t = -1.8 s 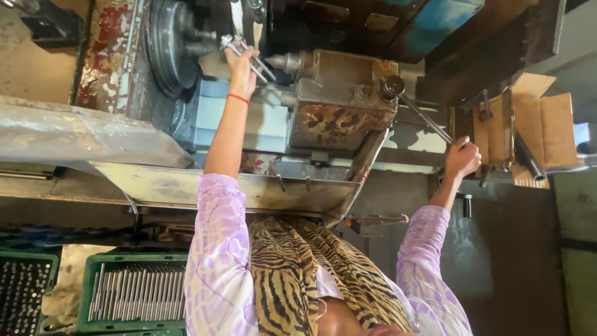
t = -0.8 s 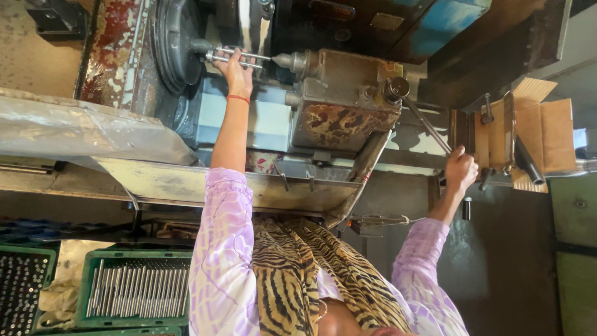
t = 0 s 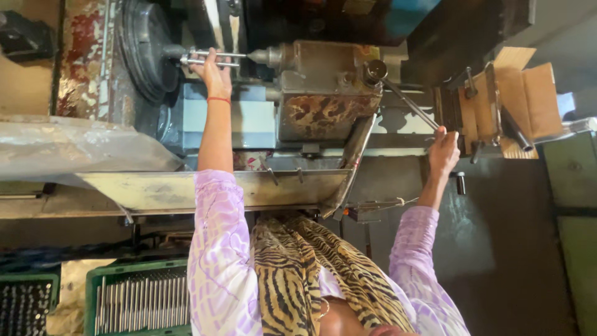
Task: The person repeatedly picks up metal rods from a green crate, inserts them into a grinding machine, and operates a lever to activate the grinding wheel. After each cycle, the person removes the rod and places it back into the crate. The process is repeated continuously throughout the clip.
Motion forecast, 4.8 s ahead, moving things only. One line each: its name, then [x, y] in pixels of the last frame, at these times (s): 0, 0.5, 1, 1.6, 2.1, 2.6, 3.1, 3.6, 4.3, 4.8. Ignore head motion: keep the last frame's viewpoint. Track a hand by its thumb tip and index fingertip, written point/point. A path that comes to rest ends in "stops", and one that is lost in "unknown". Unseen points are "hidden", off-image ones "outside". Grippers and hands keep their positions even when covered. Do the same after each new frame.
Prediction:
steel rod: [213, 63] [211, 59] [170, 196] [125, 295] [118, 327] [113, 328] [91, 309] hidden hidden hidden
ring-shaped metal driving clamp: [186, 60] [175, 34] [166, 203] [124, 295] [115, 330] [166, 272] [239, 274] [227, 278] [228, 282] [223, 291]
ring-shaped metal driving clamp: [194, 52] [187, 61] [178, 71] hidden hidden hidden hidden hidden hidden hidden
small metal tightening key: hidden hidden [354, 236] [147, 282] [143, 310] hidden hidden hidden hidden hidden
left hand: [211, 39]/[189, 39] [200, 30]/[194, 35] [181, 191]/[178, 203] [131, 275]/[137, 294] [117, 307]/[129, 311] [100, 313]/[104, 307] [100, 277]/[102, 275] [139, 284]/[141, 280] outside outside
right hand: [442, 126]/[445, 133] [390, 209]/[394, 215] [369, 211]/[360, 209] [147, 273]/[152, 281] [122, 318]/[121, 312] [190, 270]/[189, 264] [255, 278]/[255, 269] [244, 282]/[243, 275] [243, 284]/[243, 276] [237, 295]/[237, 287]

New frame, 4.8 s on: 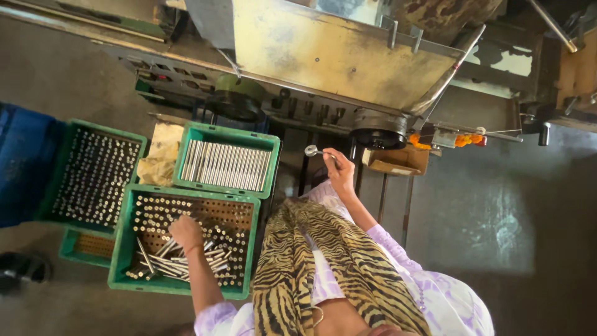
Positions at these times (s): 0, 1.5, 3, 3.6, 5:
long steel lever handle: [552, 23] [552, 23] [552, 23] [552, 23] [532, 17]
steel rod: [173, 242] [383, 77] [358, 86] [353, 60] outside
ring-shaped metal driving clamp: [312, 150] [379, 81] [359, 85] [348, 51] outside
small metal tightening key: hidden [408, 102] [385, 99] hidden hidden
left hand: [188, 215]/[190, 222] [400, 81]/[392, 77] [378, 85]/[370, 87] [363, 55]/[357, 50] outside
right hand: [325, 156]/[324, 151] [407, 90]/[396, 104] [387, 104]/[396, 115] [418, 58]/[429, 67] [584, 15]/[570, 37]

